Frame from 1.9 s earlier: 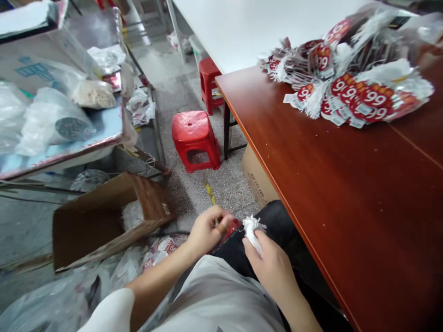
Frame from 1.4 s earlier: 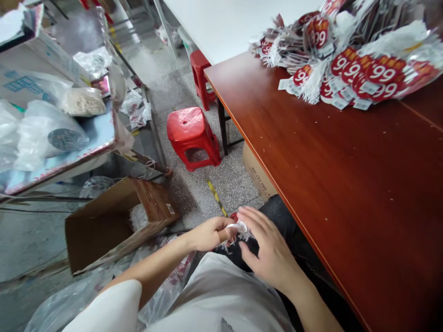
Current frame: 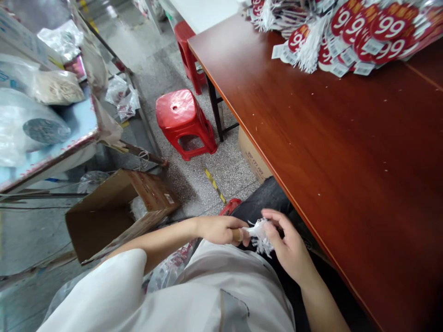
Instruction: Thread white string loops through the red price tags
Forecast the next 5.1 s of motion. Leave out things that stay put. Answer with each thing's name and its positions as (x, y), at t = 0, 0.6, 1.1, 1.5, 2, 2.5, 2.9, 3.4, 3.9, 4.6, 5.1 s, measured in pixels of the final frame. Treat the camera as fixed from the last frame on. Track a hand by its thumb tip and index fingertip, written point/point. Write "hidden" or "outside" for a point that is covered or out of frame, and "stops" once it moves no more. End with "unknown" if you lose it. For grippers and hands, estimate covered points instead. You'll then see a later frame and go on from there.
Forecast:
long bundle of white strings: (255, 234) (239, 233) (220, 240) (276, 279) outside outside outside outside outside stops
left hand: (249, 237)/(246, 247) (235, 245)/(229, 242) (216, 254)/(208, 255) (296, 305)/(281, 293) outside outside outside outside unknown
right hand: (267, 227)/(264, 220) (256, 221)/(254, 227) (230, 209)/(228, 209) (291, 320)/(286, 273) outside outside outside outside unknown

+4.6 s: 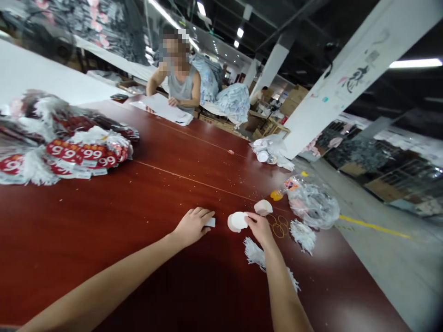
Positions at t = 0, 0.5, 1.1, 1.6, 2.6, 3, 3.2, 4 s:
round red price tag with white back: (239, 220) (244, 222) (245, 225) (215, 235) (217, 247) (210, 246) (207, 256) (210, 256)
white string loop: hidden hidden hidden (230, 270) (222, 268) (222, 258) (222, 255) (223, 240)
small white barcode label: hidden hidden hidden hidden (206, 224) (212, 225) (212, 226) (224, 238)
left hand: (211, 226)/(216, 214) (228, 234)/(233, 224) (244, 226)/(242, 226) (213, 234)/(212, 234) (213, 245)/(215, 244) (209, 237)/(210, 228) (207, 229)/(209, 225) (218, 238)/(221, 237)
right hand: (247, 218)/(245, 215) (254, 242)/(252, 240) (253, 251)/(247, 253) (224, 254)/(217, 263) (219, 244)/(216, 247) (216, 248)/(213, 250) (209, 256)/(207, 260) (221, 241)/(220, 250)

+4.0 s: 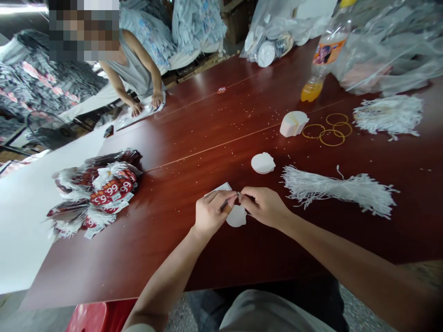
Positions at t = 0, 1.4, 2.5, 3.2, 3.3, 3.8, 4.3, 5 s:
round red price tag with white back: (236, 217) hidden (185, 175) stops
round red price tag with white back: (262, 162) hidden (238, 194) (239, 196) (240, 196) (240, 203) (243, 211) (239, 212)
white string loop: (239, 196) (209, 162) (203, 162) stops
white string loop: hidden hidden hidden (237, 196) (239, 196) (245, 203) (242, 216) (246, 211)
small white barcode label: (230, 198) hidden (176, 174) stops
right hand: (241, 197)/(245, 206) (229, 157)/(228, 148) (251, 193)/(250, 188) (246, 193)/(251, 190) (246, 193)/(251, 190) (244, 198)/(245, 197) (252, 213)/(260, 212) (245, 213)/(247, 215)

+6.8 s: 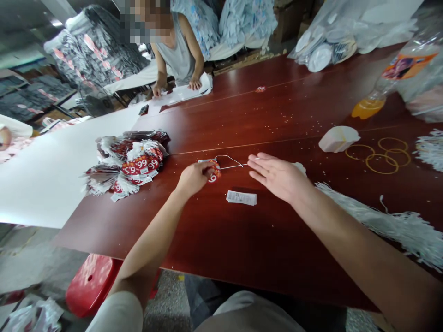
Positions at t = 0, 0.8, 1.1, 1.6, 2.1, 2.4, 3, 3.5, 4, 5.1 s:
round red price tag with white back: (213, 173) (202, 161) stops
round red price tag with white back: (300, 168) (300, 168) (301, 175) (280, 186) (277, 208) (257, 229) (253, 231) (253, 231) (256, 235) (209, 166)
white string loop: (233, 167) (227, 151) stops
white string loop: hidden (330, 223) (309, 217) (272, 208) (273, 205) (270, 219) (261, 220) (260, 222) (275, 235) (232, 161)
small white barcode label: (205, 165) (197, 158) (197, 158) (197, 158) (197, 158) (197, 158) (197, 158) (197, 158) (197, 158) hidden
small white barcode label: (242, 197) (242, 197) (242, 197) (242, 197) (242, 197) (242, 197) (260, 199) (260, 207) (258, 234) (199, 165)
left hand: (213, 173)/(216, 169) (251, 161)/(252, 159) (305, 181)/(303, 173) (275, 183)/(276, 182) (271, 207)/(275, 204) (264, 225)/(262, 209) (257, 198)/(256, 198) (262, 209)/(265, 206) (254, 248)/(259, 244) (305, 184)/(303, 174)
right hand: (263, 161)/(263, 156) (335, 226)/(333, 224) (324, 232)/(323, 234) (288, 198)/(289, 194) (281, 201)/(280, 200) (283, 206)/(280, 207) (271, 208)/(270, 212) (268, 207)/(270, 212) (309, 230)/(304, 236) (323, 222)/(325, 223)

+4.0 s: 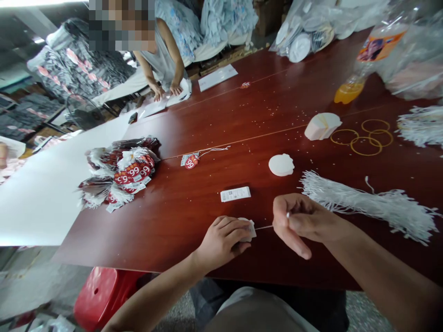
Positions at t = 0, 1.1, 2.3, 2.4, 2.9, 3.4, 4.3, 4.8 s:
round red price tag with white back: (247, 229) (199, 167) (199, 167) (199, 167) (199, 167) (199, 167) (199, 167) hidden
round red price tag with white back: (281, 164) (286, 166) (259, 211) (261, 217) (265, 220) (265, 220) (273, 218) (198, 166)
white string loop: (265, 227) (221, 159) (221, 159) (221, 159) (221, 159) (221, 159) (221, 159) hidden
white string loop: hidden hidden (265, 207) (273, 209) (262, 206) (262, 195) (291, 207) (211, 160)
small white barcode label: (249, 228) (189, 167) (189, 167) (189, 167) (189, 167) (189, 167) (189, 167) hidden
small white barcode label: (235, 194) (235, 194) (235, 194) (235, 194) (243, 192) (252, 193) (276, 218) hidden
left hand: (247, 243)/(251, 238) (291, 174)/(289, 165) (255, 212)/(258, 209) (258, 224)/(257, 214) (239, 190)/(239, 192) (253, 197)/(257, 194) (273, 231)/(276, 225) (197, 162)/(197, 156)
right hand: (286, 218)/(284, 224) (310, 209)/(312, 210) (265, 200)/(264, 202) (266, 201)/(266, 203) (261, 206)/(259, 209) (262, 197)/(264, 204) (323, 186)/(318, 188) (229, 148)/(224, 152)

